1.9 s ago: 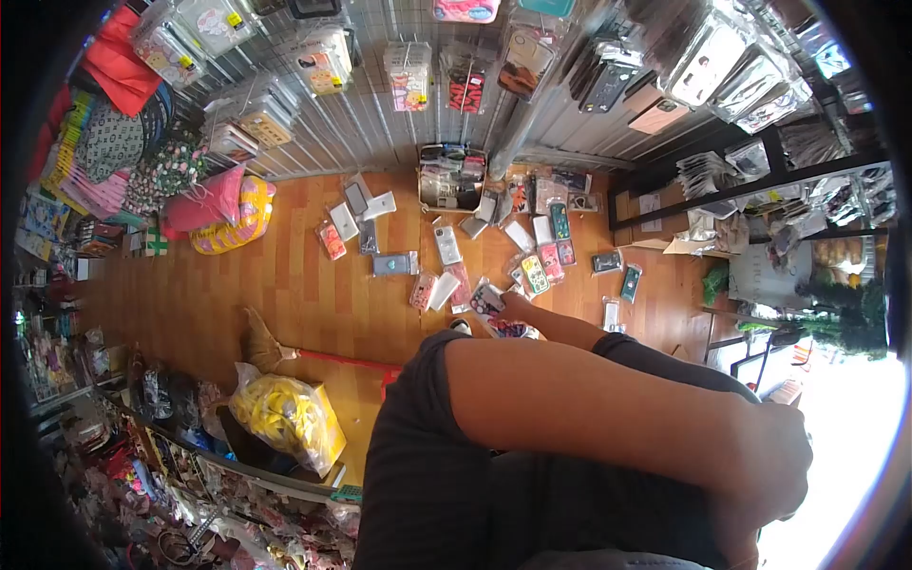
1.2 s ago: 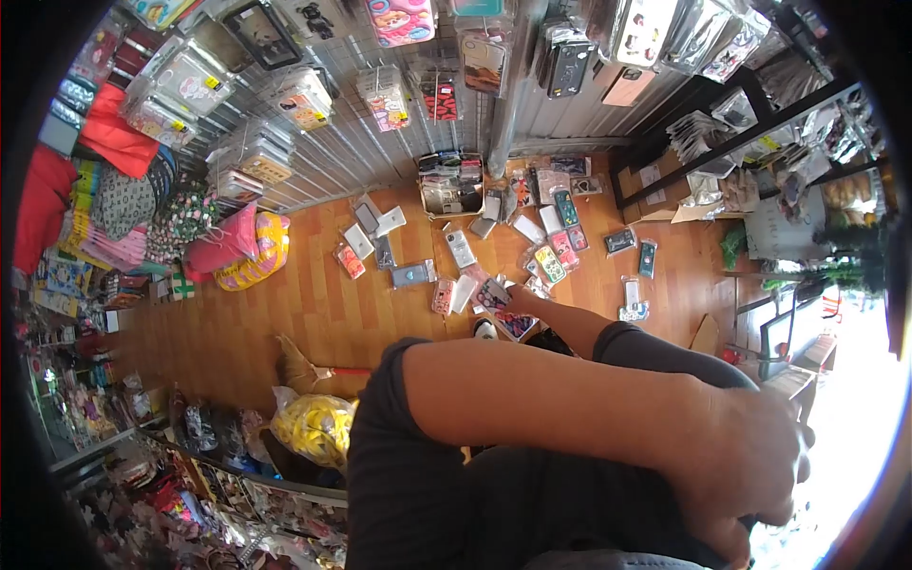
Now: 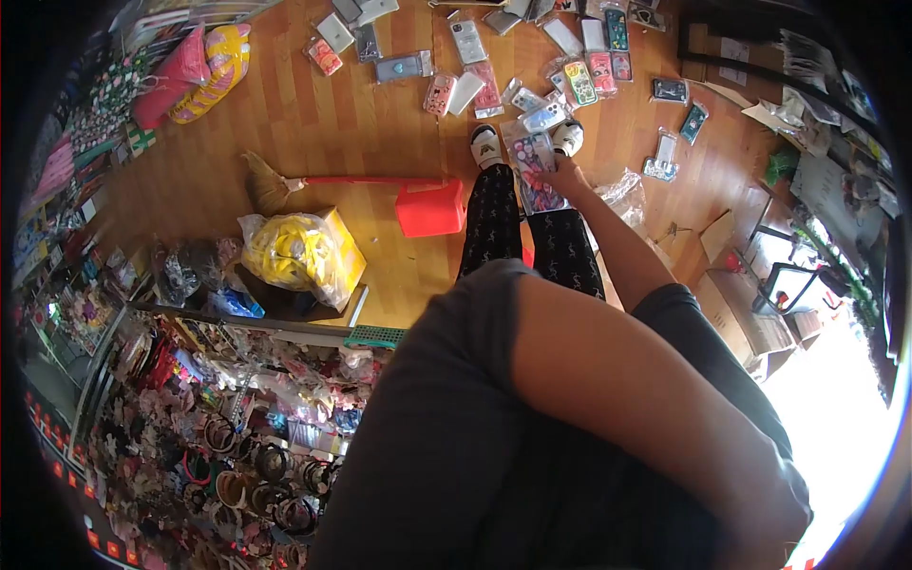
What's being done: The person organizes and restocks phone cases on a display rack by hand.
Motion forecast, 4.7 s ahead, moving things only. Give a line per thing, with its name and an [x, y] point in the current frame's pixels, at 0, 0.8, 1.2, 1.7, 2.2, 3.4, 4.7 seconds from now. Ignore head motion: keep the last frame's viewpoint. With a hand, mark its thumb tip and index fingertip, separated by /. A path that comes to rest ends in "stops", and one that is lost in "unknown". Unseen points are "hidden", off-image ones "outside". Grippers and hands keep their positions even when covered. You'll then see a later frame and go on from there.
colorful floral phone case in clear sleeve: [537, 171] [618, 139] [580, 95] [592, 101] [603, 87] [640, 137] [580, 35]
red plastic stool: [429, 208] [429, 208] [425, 214] [411, 231] [419, 250] hidden hidden
left hand: outside/[764, 548] [546, 202]/[542, 197] [475, 184]/[479, 174] [457, 208]/[471, 202] [451, 186]/[463, 182] [416, 76]/[405, 65] [431, 98]/[410, 96]
right hand: [535, 177]/[539, 167] [618, 140]/[615, 138] [577, 95]/[580, 92] [587, 101]/[589, 100] [601, 95]/[603, 90] [635, 142]/[645, 129] [577, 36]/[580, 34]

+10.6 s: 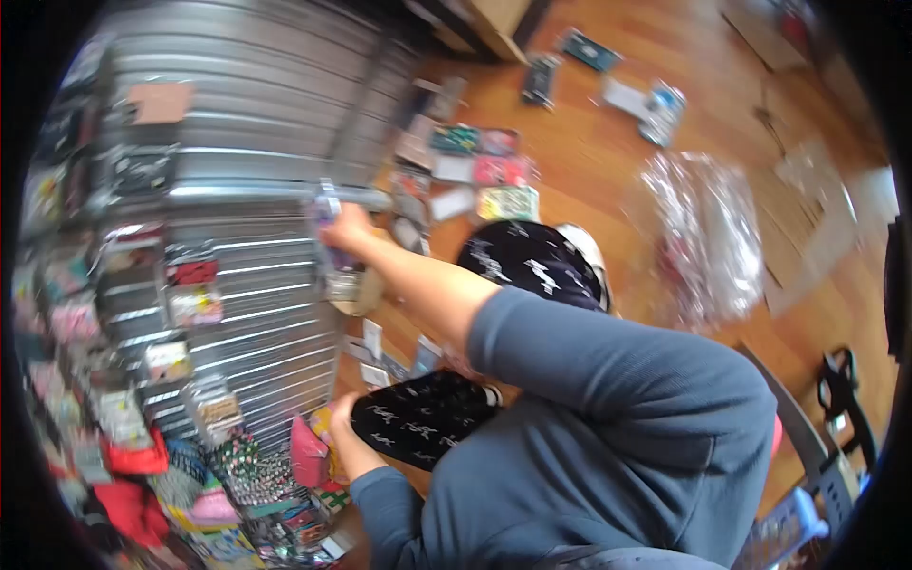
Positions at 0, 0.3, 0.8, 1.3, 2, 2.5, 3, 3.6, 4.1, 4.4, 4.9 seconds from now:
colorful floral phone case in clear sleeve: [333, 231] [322, 231] [323, 240] [325, 250] [321, 265] [312, 287] [299, 329] [331, 384] [345, 394] [349, 403] [348, 389]
black phone case with bear design: [539, 80] [539, 80] [539, 80] [539, 80] [539, 80] [539, 80] [539, 80] [539, 80] [537, 78] [532, 92] [468, 119]
left hand: [362, 391]/[370, 399] [358, 390]/[365, 395] [363, 381]/[369, 390] [363, 389]/[371, 397] [350, 380]/[356, 384] [307, 312]/[321, 303] [309, 346]/[309, 341] [333, 399]/[330, 395] [342, 409]/[339, 405] [347, 415]/[346, 410] [349, 409]/[345, 401]
right hand: [326, 236]/[334, 226] [320, 239]/[332, 227] [321, 250]/[332, 239] [323, 259]/[332, 250] [318, 272]/[328, 262] [308, 286]/[310, 281] [294, 253]/[303, 258] [508, 104]/[534, 101] [532, 97]/[558, 88] [535, 110]/[547, 107] [492, 138]/[494, 132]

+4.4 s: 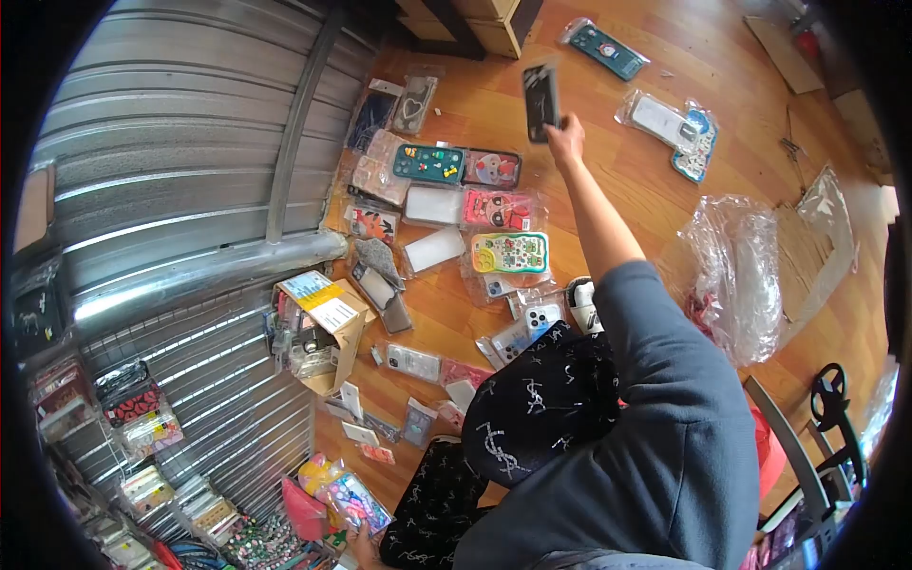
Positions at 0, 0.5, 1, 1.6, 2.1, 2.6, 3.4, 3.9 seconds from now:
colorful floral phone case in clear sleeve: [358, 506] [359, 506] [372, 520] [372, 509] [373, 501] [372, 489] [360, 453] [355, 443]
black phone case with bear design: [540, 103] [496, 171] [460, 218] [319, 231] [218, 231] hidden hidden hidden
left hand: [362, 521]/[357, 513] [368, 526]/[359, 517] [380, 538]/[372, 531] [378, 525]/[374, 520] [380, 519]/[376, 516] [380, 507]/[370, 501] [363, 475]/[360, 461] [358, 466]/[356, 454]
right hand: [544, 127]/[558, 123] [535, 207]/[536, 196] [515, 251]/[513, 235] [418, 263]/[413, 230] [334, 278]/[322, 228] unknown

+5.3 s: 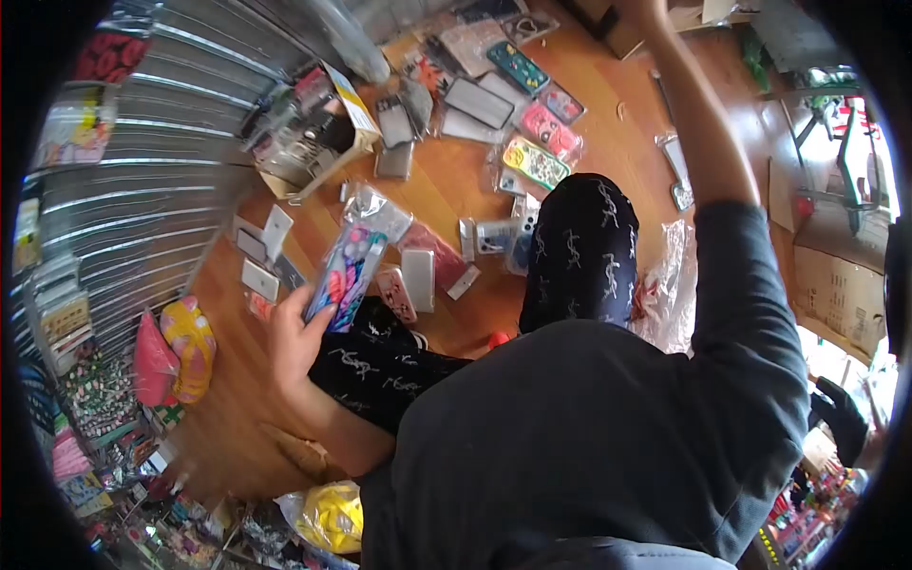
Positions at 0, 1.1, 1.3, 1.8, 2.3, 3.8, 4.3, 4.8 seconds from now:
colorful floral phone case in clear sleeve: [346, 275] [327, 314] [329, 314] [318, 319] [303, 327] [303, 320] stops
black phone case with bear design: [479, 103] [469, 123] [483, 128] [554, 133] [554, 131] [522, 63] [531, 60] [526, 46]
left hand: [332, 307]/[324, 294] [320, 348]/[316, 336] [322, 346]/[318, 335] [312, 346]/[309, 338] [299, 351]/[293, 341] [300, 341]/[294, 334] stops
right hand: outside [495, 138]/[500, 126] [507, 142]/[510, 130] [544, 187]/[547, 165] [564, 161]/[581, 149] [520, 81]/[515, 86] [545, 79]/[568, 75] [519, 73]/[541, 45]

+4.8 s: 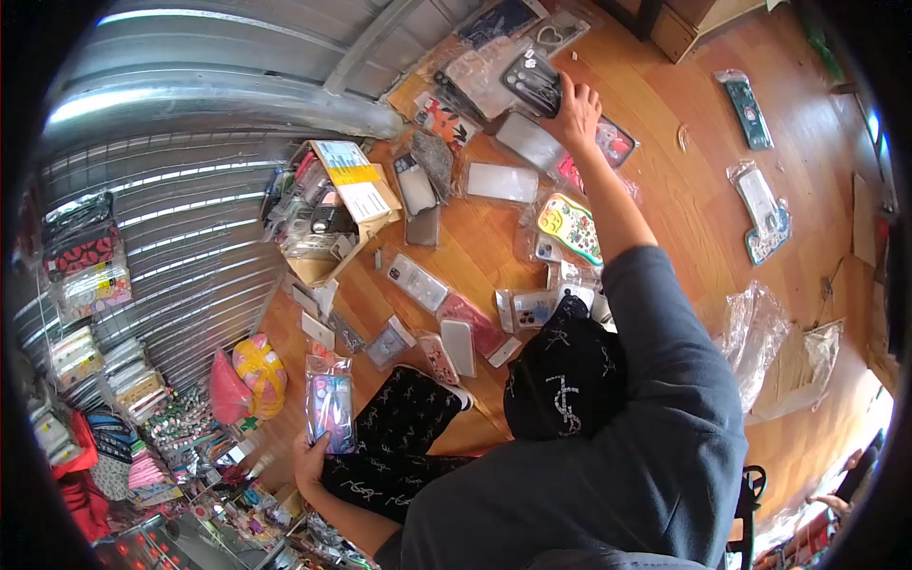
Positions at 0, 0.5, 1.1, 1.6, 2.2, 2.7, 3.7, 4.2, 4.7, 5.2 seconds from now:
colorful floral phone case in clear sleeve: [331, 412] [267, 424] [195, 565] [201, 489] [220, 410] [224, 403] [230, 308] [228, 322] [224, 340] [218, 340]
black phone case with bear design: [539, 84] [368, 232] outside outside hidden hidden hidden hidden hidden hidden
left hand: [326, 432]/[325, 426] [277, 448]/[241, 433] outside/[221, 555] outside [216, 420]/[224, 408] [226, 413]/[234, 407] [230, 314]/[246, 313] [225, 327]/[241, 326] [222, 348]/[236, 344] [217, 349]/[231, 345]
right hand: [544, 114]/[563, 73] [409, 275]/[428, 197] outside outside unknown

